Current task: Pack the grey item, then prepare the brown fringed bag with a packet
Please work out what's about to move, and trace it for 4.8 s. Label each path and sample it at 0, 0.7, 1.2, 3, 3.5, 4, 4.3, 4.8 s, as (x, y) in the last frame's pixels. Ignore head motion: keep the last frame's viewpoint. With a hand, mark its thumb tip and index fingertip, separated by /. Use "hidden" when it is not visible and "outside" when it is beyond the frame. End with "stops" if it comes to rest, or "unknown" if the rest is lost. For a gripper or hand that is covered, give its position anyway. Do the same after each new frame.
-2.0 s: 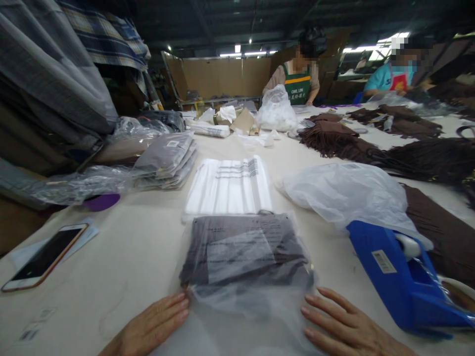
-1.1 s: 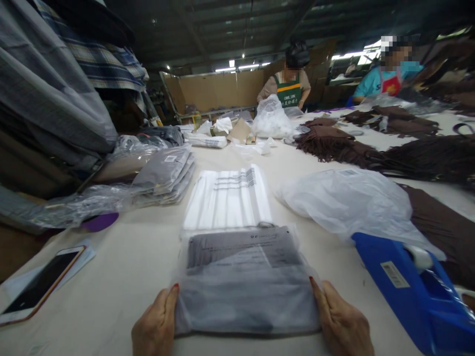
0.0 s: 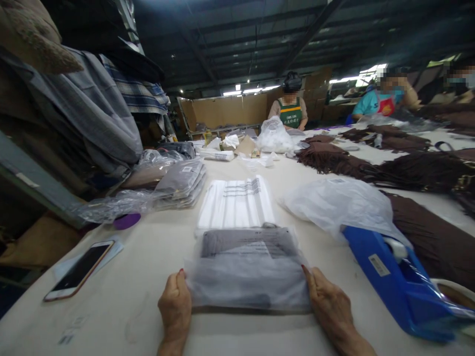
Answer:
piece of clear tape: hidden hidden hidden (474, 334) (344, 278) (279, 251) hidden hidden
left hand: (179, 274)/(186, 280) (268, 277)/(255, 267) (257, 264)/(254, 262) unknown
right hand: (307, 270)/(309, 285) (308, 273)/(310, 286) (312, 269)/(313, 284) outside/(466, 350) unknown

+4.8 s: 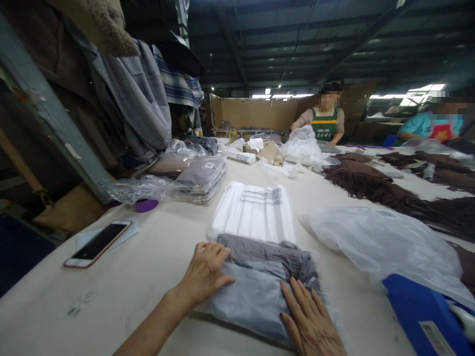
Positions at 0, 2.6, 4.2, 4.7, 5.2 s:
grey item in translucent plastic bag: (261, 285) (256, 276) hidden (263, 283) (193, 271)
left hand: (232, 279)/(233, 258) (212, 266)/(211, 272) unknown
right hand: (284, 314)/(282, 285) (269, 308)/(278, 324) unknown

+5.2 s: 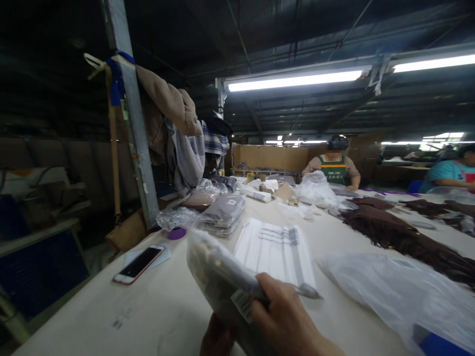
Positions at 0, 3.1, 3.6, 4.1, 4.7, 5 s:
grey item in translucent plastic bag: (226, 292) hidden hidden (226, 201) stops
brown fringed bag: hidden outside outside (418, 262) outside (269, 324)
right hand: (259, 300)/(258, 305) outside outside (430, 227)/(418, 224) outside (348, 325)/(339, 330)

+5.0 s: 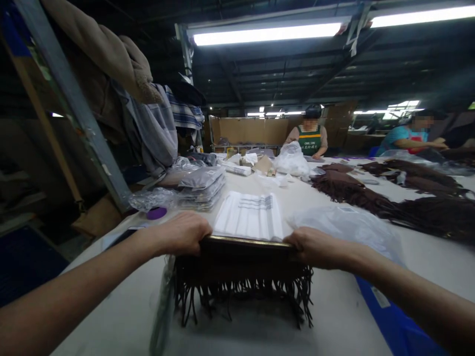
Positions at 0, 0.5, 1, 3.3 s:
brown fringed bag: (243, 269) (238, 229) (236, 298) (231, 282)
left hand: (197, 244)/(200, 247) (199, 223)/(202, 222) unknown
right hand: (298, 256)/(292, 261) (284, 239)/(271, 234) (288, 336)/(272, 315) (252, 283)/(256, 270)

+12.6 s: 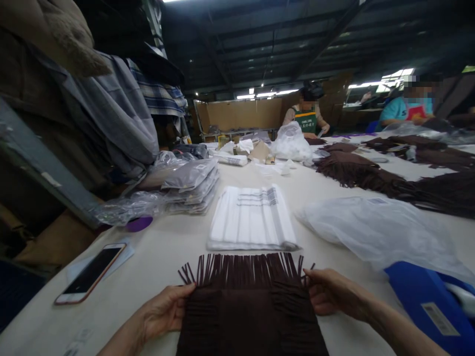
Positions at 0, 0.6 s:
brown fringed bag: (249, 316) (249, 288)
left hand: (199, 284)/(204, 297) (231, 258)/(243, 265)
right hand: (299, 269)/(301, 289) (269, 257)/(260, 265)

